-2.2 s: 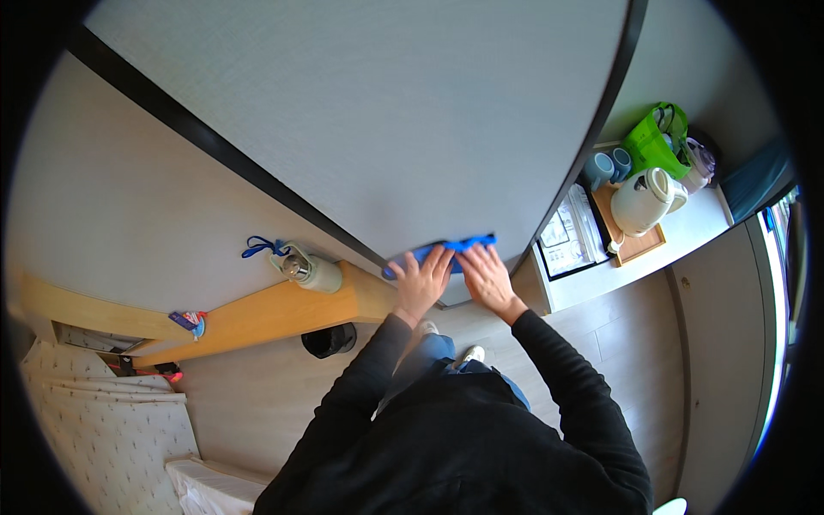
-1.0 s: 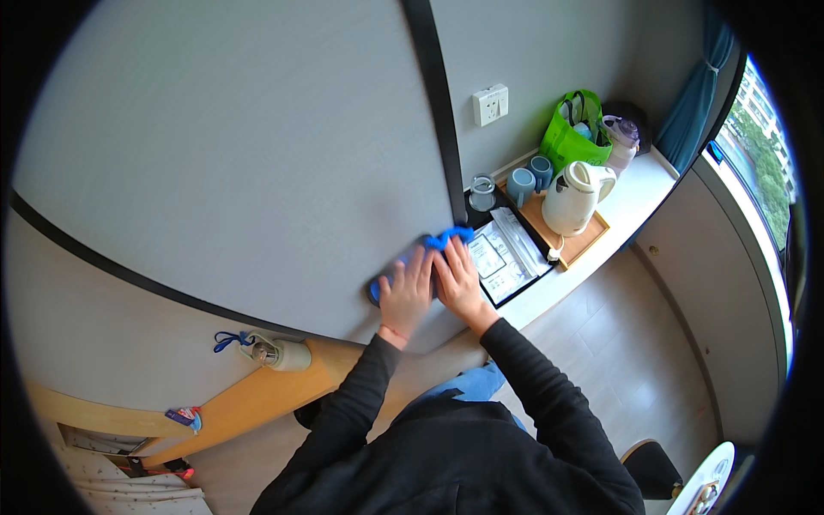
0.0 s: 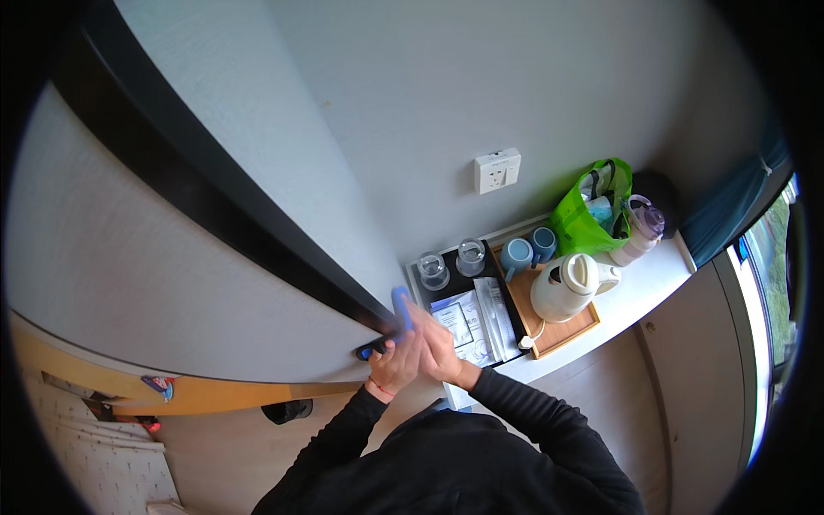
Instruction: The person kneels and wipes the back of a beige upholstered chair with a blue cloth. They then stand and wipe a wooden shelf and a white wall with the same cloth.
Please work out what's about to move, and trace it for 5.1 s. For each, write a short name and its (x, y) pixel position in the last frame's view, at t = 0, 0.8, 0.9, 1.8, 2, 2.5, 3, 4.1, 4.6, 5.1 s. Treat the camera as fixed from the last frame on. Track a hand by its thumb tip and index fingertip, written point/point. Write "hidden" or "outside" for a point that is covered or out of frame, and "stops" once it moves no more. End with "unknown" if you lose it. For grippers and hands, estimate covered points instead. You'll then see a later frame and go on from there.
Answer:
blue cleaning cloth with black trim: (393, 324) (360, 283) (337, 262) (392, 280) (375, 267) (404, 288) (302, 190) (334, 184) (412, 116) (388, 37)
left hand: (412, 342)/(417, 327) (394, 310)/(379, 273) (385, 285)/(362, 239) (434, 296)/(403, 274) (425, 285)/(386, 259) (430, 296)/(410, 265) (379, 213)/(333, 176) (379, 174)/(342, 151) (422, 125)/(387, 101) (390, 45)/(359, 15)
right hand: (412, 334)/(404, 306) (377, 277)/(350, 238) (350, 253)/(319, 206) unknown

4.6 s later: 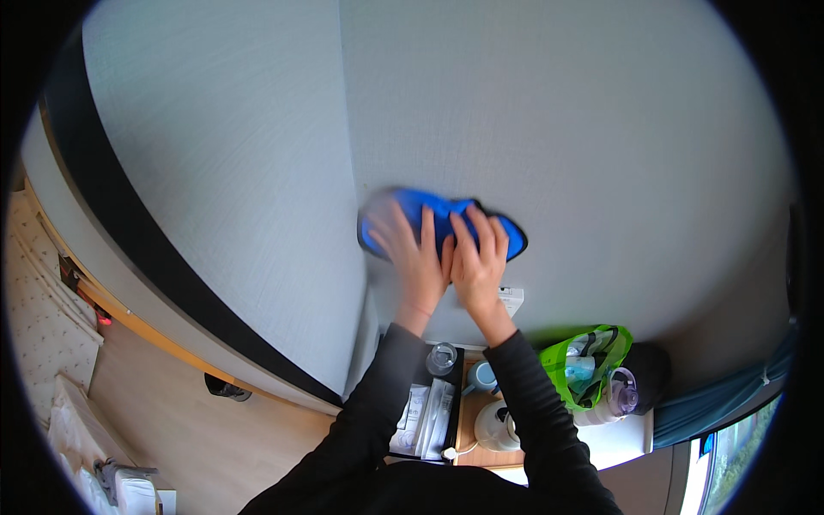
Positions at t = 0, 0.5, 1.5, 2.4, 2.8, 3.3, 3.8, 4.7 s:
blue cleaning cloth with black trim: (440, 225) (451, 145) (439, 232) (566, 184) (553, 224) (496, 229) (444, 169) (429, 246)
left hand: (448, 234)/(426, 201) (452, 152)/(435, 111) (447, 225)/(416, 197) (565, 202)/(577, 166) (553, 235)/(562, 203) (496, 233)/(488, 200) (445, 172)/(417, 134) (429, 253)/(406, 228)
right hand: (456, 237)/(456, 214) (458, 149)/(453, 116) (449, 244)/(441, 222) (579, 202)/(590, 173) (560, 233)/(574, 205) (503, 235)/(504, 208) (450, 179)/(445, 148) (428, 261)/(423, 234)

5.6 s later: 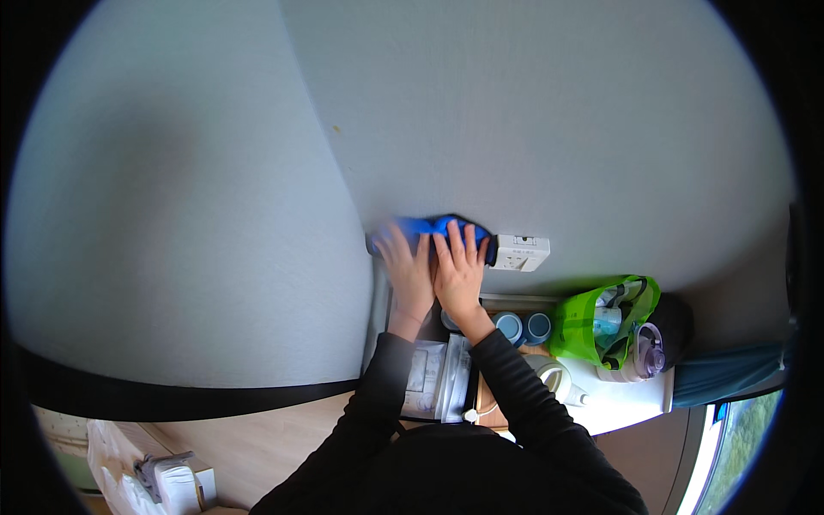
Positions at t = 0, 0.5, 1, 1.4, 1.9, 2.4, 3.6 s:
blue cleaning cloth with black trim: (433, 239) (463, 221) (518, 257) (511, 251) (572, 168) (608, 177) (488, 290)
left hand: (428, 249)/(421, 229) (464, 235)/(444, 206) (546, 284)/(545, 247) (507, 277)/(494, 241) (571, 198)/(580, 155) (605, 199)/(615, 155) (496, 316)/(489, 282)
right hand: (437, 258)/(436, 234) (464, 248)/(463, 218) (558, 262)/(555, 249) (513, 264)/(510, 243) (586, 205)/(594, 165) (626, 214)/(638, 174) (512, 300)/(497, 285)

